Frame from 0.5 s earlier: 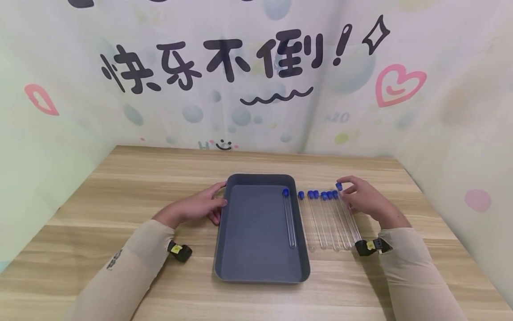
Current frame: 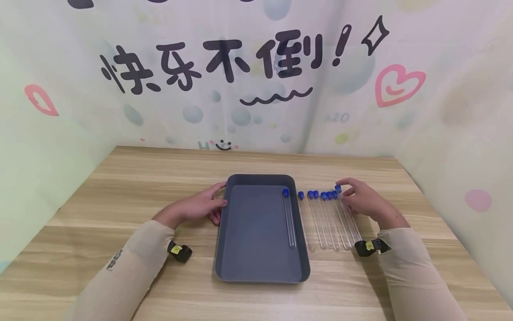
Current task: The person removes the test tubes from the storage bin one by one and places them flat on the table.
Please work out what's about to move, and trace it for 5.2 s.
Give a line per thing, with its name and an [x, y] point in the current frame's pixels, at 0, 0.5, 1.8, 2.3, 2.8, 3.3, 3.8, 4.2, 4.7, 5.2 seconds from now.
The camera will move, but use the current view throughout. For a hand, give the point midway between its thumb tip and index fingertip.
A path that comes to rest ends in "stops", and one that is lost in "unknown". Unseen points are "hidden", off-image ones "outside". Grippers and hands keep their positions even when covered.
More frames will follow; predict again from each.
clear test tube with blue cap: [289, 218] [289, 218] [289, 218] [289, 218] [289, 218] [289, 218] [289, 218] [289, 218] [289, 218] [279, 218]
right hand: [337, 191] [338, 194] [338, 196] [338, 190] [324, 182] [296, 176] [272, 178] stops

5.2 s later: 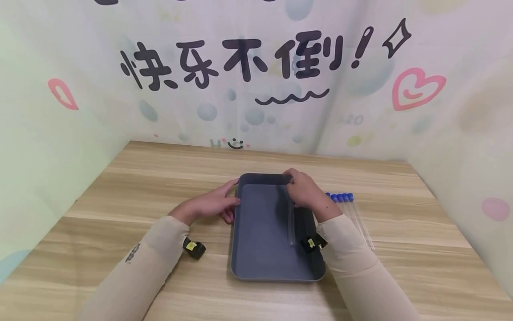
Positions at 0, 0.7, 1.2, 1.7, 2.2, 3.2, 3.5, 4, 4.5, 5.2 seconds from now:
clear test tube with blue cap: [292, 218] [284, 219] [271, 219] [277, 220] [278, 222] [275, 234] [275, 236] [274, 239] [273, 242] [275, 244]
right hand: [285, 178] [280, 185] [273, 192] [271, 196] [272, 200] [270, 209] [270, 211] [270, 213] stops

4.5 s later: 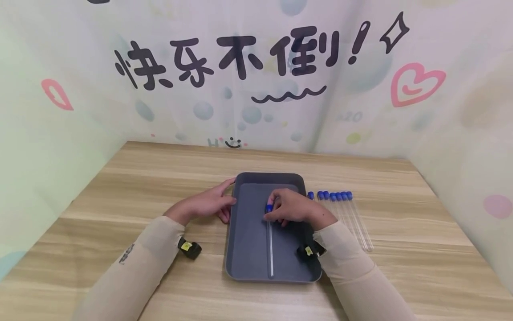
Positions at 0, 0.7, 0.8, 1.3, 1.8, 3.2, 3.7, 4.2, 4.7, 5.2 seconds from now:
clear test tube with blue cap: [270, 242] [272, 244] [272, 244] [271, 243] [274, 238] [312, 211] [335, 214] [347, 214] [357, 215] [368, 217]
right hand: [267, 213] [266, 215] [265, 216] [261, 219] [262, 215] [303, 186] [326, 188] [338, 187] [350, 188] [359, 189]

